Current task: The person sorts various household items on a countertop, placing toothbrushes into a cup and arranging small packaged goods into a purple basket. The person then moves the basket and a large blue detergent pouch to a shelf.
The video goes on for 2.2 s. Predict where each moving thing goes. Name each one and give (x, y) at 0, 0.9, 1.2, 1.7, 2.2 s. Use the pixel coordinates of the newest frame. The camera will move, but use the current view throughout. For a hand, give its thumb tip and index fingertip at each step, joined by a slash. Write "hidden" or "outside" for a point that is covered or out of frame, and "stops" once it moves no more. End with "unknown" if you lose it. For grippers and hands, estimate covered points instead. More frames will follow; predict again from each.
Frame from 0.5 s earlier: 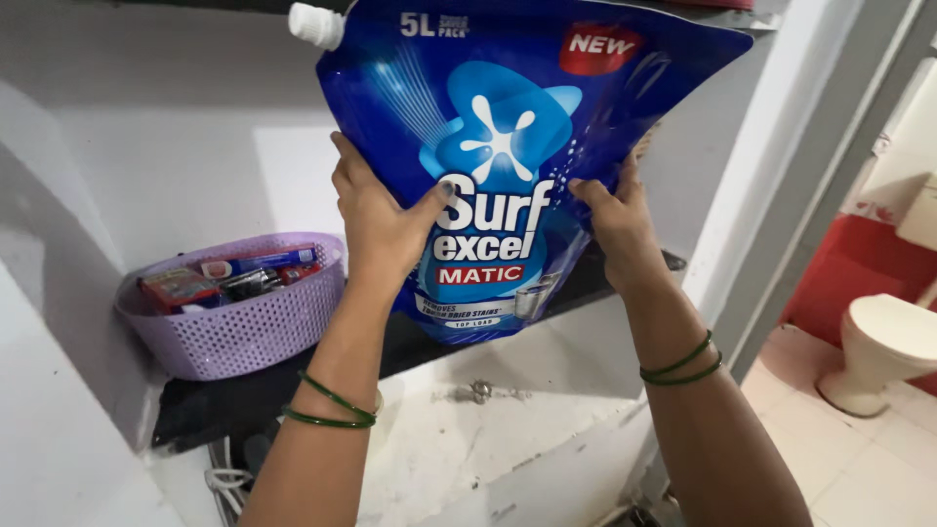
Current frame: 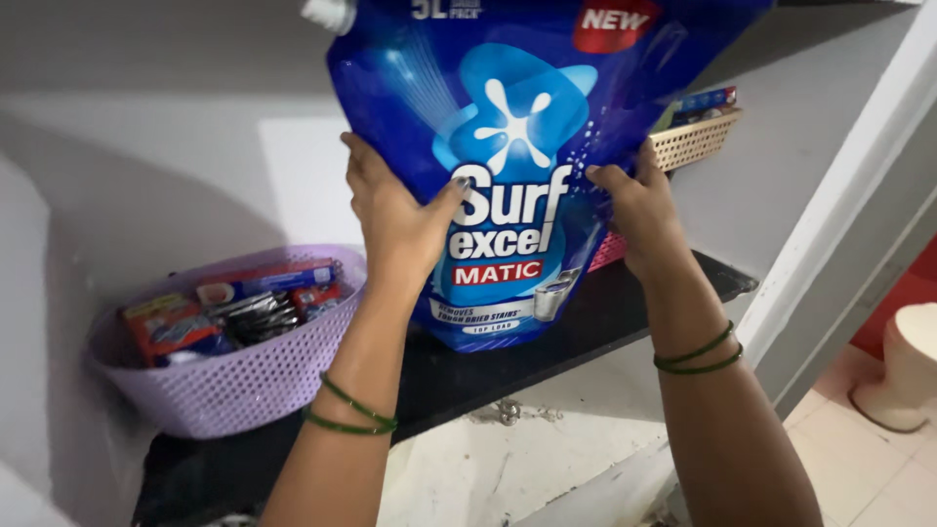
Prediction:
large blue Surf Excel detergent pouch: (512, 168) (447, 162) (427, 157) (392, 143) (368, 129)
left hand: (460, 187)/(341, 136) (448, 271)/(339, 226) (445, 263)/(334, 226) (422, 244)/(314, 210) (410, 253)/(319, 213)
right hand: (597, 176)/(619, 136) (485, 263)/(559, 205) (459, 254)/(530, 203) (427, 225)/(490, 179) (412, 248)/(462, 207)

